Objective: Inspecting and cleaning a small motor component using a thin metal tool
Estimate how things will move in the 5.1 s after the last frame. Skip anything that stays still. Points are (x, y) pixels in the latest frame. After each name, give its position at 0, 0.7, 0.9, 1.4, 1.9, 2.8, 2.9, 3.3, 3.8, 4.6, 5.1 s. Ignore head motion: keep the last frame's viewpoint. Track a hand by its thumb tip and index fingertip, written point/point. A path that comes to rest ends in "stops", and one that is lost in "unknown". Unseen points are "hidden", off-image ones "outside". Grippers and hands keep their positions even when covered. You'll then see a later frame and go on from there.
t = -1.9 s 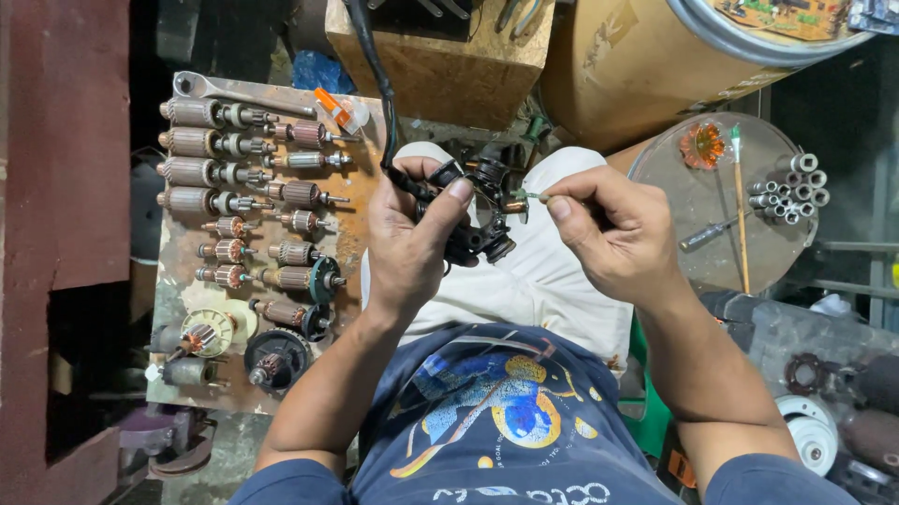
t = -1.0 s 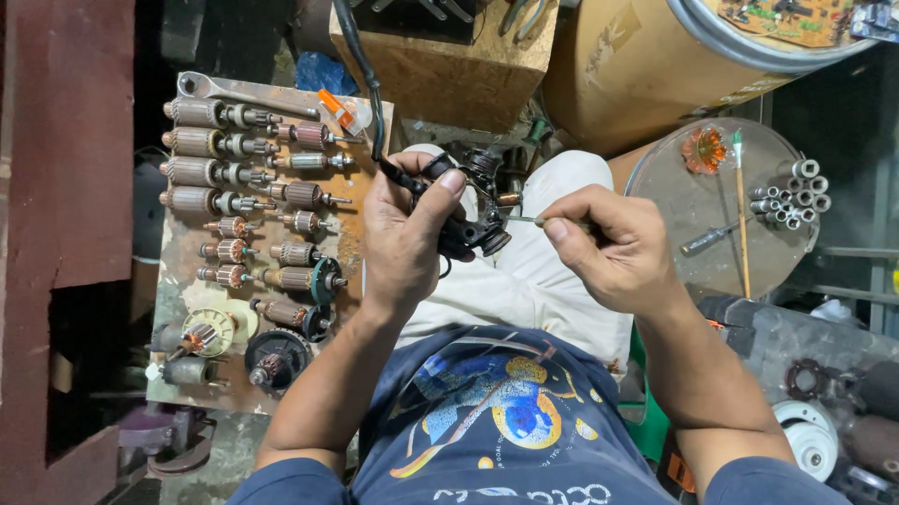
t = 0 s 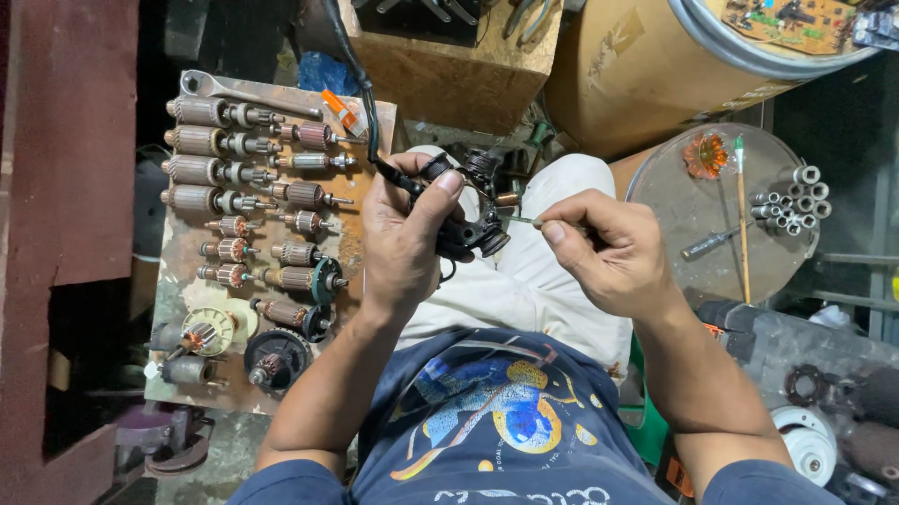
black motor stator with cable: (466, 206) (469, 197) (470, 181) (471, 170) (467, 183) (470, 181) (467, 184) (475, 208) (465, 202) (465, 204) (474, 221)
thin green-tipped metal tool: (527, 220) (533, 178) (536, 154) (538, 149) (528, 197) (531, 201) (531, 208) (534, 206) (529, 214) (526, 219) (535, 207)
left hand: (447, 174)/(438, 170) (458, 165)/(448, 163) (459, 147)/(449, 145) (458, 130)/(450, 128) (450, 148)/(442, 144) (454, 150)/(445, 148) (453, 151)/(442, 149) (467, 177)/(453, 174) (449, 166)/(443, 165) (449, 171)/(441, 167) (466, 190)/(451, 184)
right hand: (552, 222)/(544, 230) (557, 180)/(548, 186) (562, 157)/(553, 164) (560, 152)/(551, 161) (550, 202)/(542, 208) (553, 210)/(543, 213) (553, 214)/(544, 218) (557, 212)/(544, 215) (548, 219)/(541, 225) (545, 222)/(536, 229) (554, 211)/(545, 216)

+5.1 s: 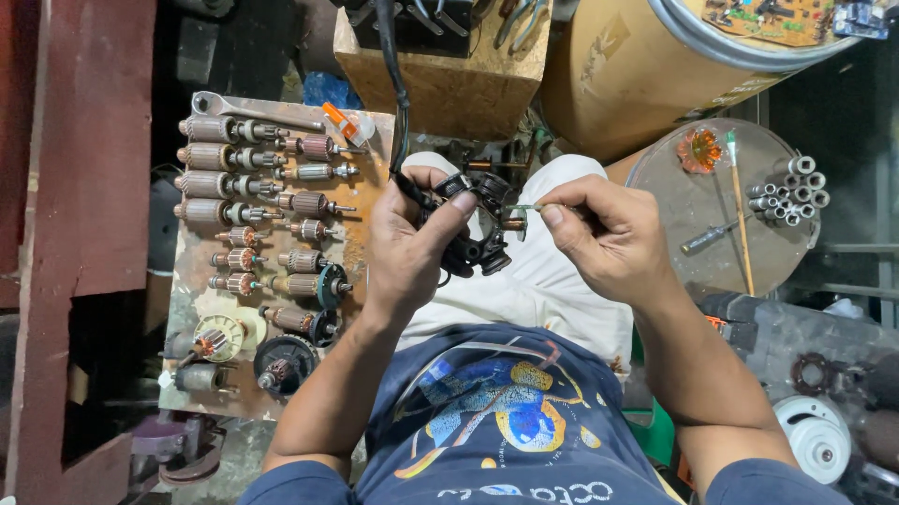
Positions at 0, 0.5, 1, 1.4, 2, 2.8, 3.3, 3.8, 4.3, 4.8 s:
thin green-tipped metal tool: (530, 206) (520, 218) (524, 209) (516, 223) (521, 214) (520, 216) (527, 213) (520, 222) (522, 221) (527, 210)
left hand: (462, 194)/(448, 188) (450, 187)/(436, 181) (457, 195)/(448, 189) (445, 185)/(432, 179) (449, 188)/(442, 183) (449, 192)/(440, 185) (459, 198)/(446, 193) (451, 190)/(437, 185) (443, 186)/(438, 182) (463, 205)/(448, 195)
right hand: (549, 209)/(540, 214) (541, 222)/(532, 227) (543, 210)/(536, 216) (536, 226)/(525, 230) (537, 216)/(529, 223) (536, 220)/(530, 227) (547, 214)/(538, 219) (542, 223)/(533, 229) (538, 220)/(531, 228) (547, 213)/(538, 221)

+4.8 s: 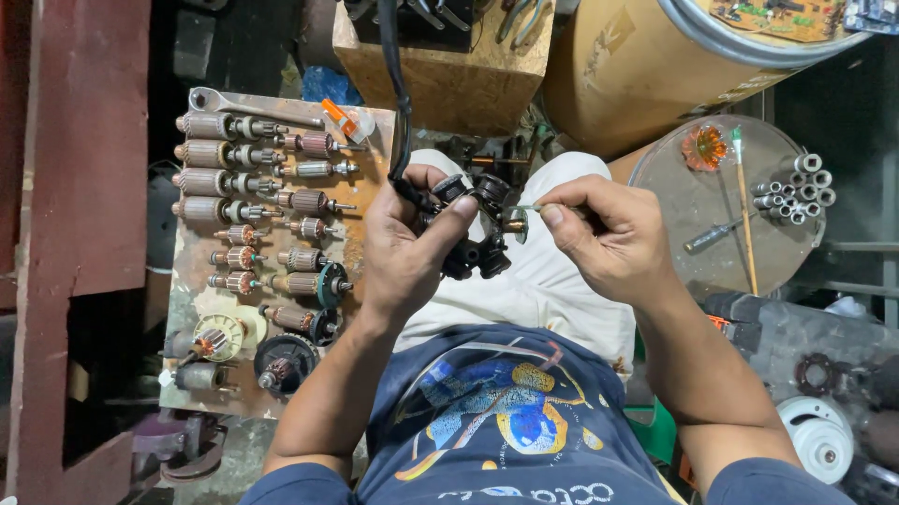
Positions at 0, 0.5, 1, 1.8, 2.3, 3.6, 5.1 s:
black motor stator with cable: (473, 226) (463, 212) (463, 216) (470, 221) (466, 219) (462, 206) (540, 163)
thin green-tipped metal tool: (530, 206) (521, 223) (523, 220) (529, 215) (526, 214) (522, 217) hidden
left hand: (464, 201)/(449, 191) (454, 189)/(439, 182) (448, 184)/(439, 179) (463, 196)/(446, 188) (449, 187)/(442, 182) (443, 178)/(433, 176) (524, 125)/(514, 133)
right hand: (550, 210)/(541, 217) (544, 222)/(536, 230) (539, 218)/(532, 228) (549, 216)/(542, 221) (540, 215)/(533, 223) (544, 220)/(537, 226) (553, 225)/(570, 209)

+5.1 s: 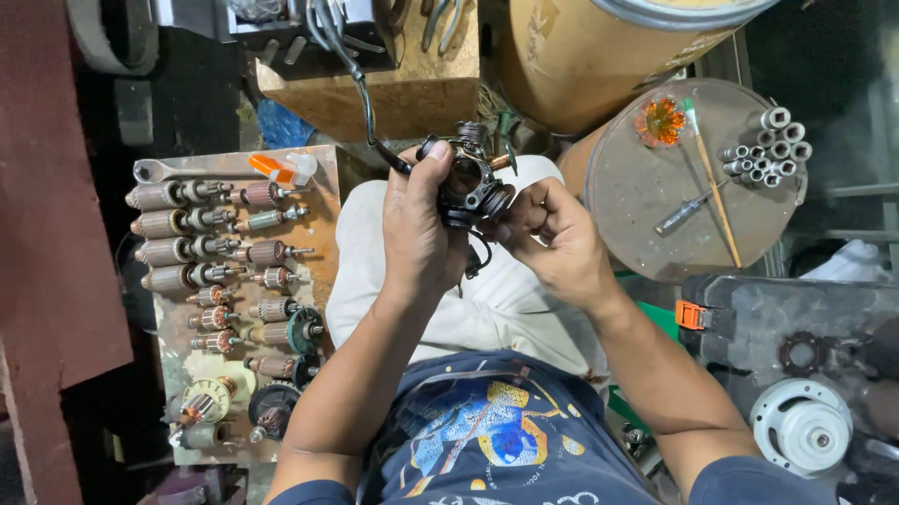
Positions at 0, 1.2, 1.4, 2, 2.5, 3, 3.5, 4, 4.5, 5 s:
black motor stator with cable: (466, 177) (621, 134) (623, 135) (617, 138) (608, 145) (620, 140) stops
long wooden paintbrush with green bristles: (712, 182) (705, 214) (713, 215) (739, 195) (793, 232) (779, 238) (804, 244) (795, 240) (788, 242) (809, 236)
left hand: (435, 147)/(432, 154) (617, 96)/(603, 102) (620, 101)/(604, 106) (617, 107)/(601, 112) (607, 112)/(588, 119) (618, 109)/(600, 117) (621, 106)/(603, 114) (629, 106)/(609, 114) (622, 108)/(604, 116) (623, 111)/(604, 117)
right hand: (498, 233)/(511, 214) (711, 200)/(695, 199) (709, 200)/(697, 196) (697, 169)/(692, 162) (735, 192)/(733, 183) (709, 193)/(707, 183) (728, 190)/(722, 183) (725, 192)/(720, 182) (714, 194)/(705, 186) (731, 188)/(722, 177)

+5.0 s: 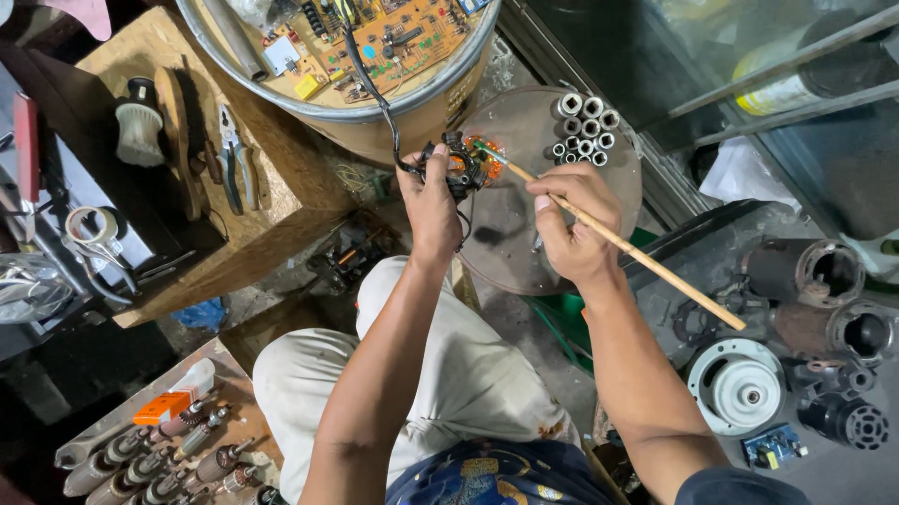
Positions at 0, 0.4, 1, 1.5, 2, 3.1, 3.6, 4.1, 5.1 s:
long wooden paintbrush with green bristles: (608, 234) (637, 220) (607, 209) (603, 226) (603, 229) (629, 214) (602, 222) (599, 184) (557, 183)
left hand: (436, 144)/(427, 153) (429, 140)/(423, 150) (422, 135)/(419, 148) (422, 138)/(418, 149) (424, 142)/(418, 152) (418, 136)/(416, 148) (418, 136)/(416, 149) (418, 138)/(413, 151) (425, 137)/(420, 148)
right hand: (543, 193)/(529, 189) (566, 187)/(555, 181) (553, 180)/(547, 174) (547, 191)/(543, 180) (539, 194)/(533, 184) (567, 182)/(559, 176) (549, 187)/(543, 178) (572, 156)/(565, 160) (565, 164)/(547, 175)

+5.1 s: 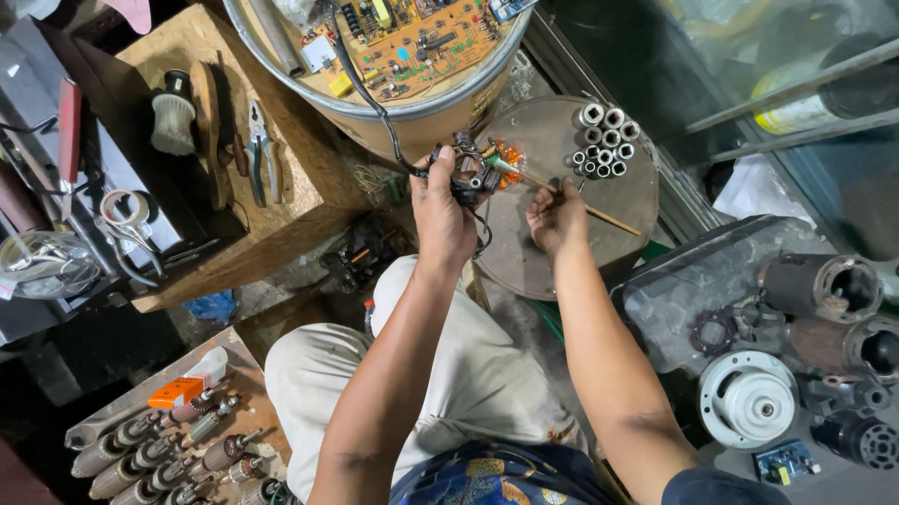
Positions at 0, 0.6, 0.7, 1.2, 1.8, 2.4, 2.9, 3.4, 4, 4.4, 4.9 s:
black motor stator with cable: (465, 168) (461, 169) (453, 170) (383, 193) (271, 306) (256, 358) (262, 372) (279, 391) (269, 402) (273, 395) (292, 389)
thin green-tipped metal tool: hidden hidden hidden hidden hidden (307, 350) (292, 412) (281, 374) (305, 403) (324, 385) (314, 346)
left hand: (440, 146)/(434, 157) (433, 145)/(428, 155) (426, 147)/(422, 156) (344, 180)/(345, 184) (220, 320)/(225, 314) (203, 370)/(214, 359) (211, 378)/(217, 366) (235, 387)/(240, 378) (228, 397)/(230, 390) (227, 392)/(232, 385) (254, 375)/(257, 371)
right hand: (573, 178)/(554, 189) (516, 193)/(516, 189) (496, 206)/(501, 196) (423, 234)/(430, 204) (334, 317)/(326, 292) (328, 360)/(316, 348) (308, 412)/(296, 403) (296, 371)/(291, 365) (322, 405)/(316, 401) (335, 386)/(334, 382) (338, 349)/(336, 345)

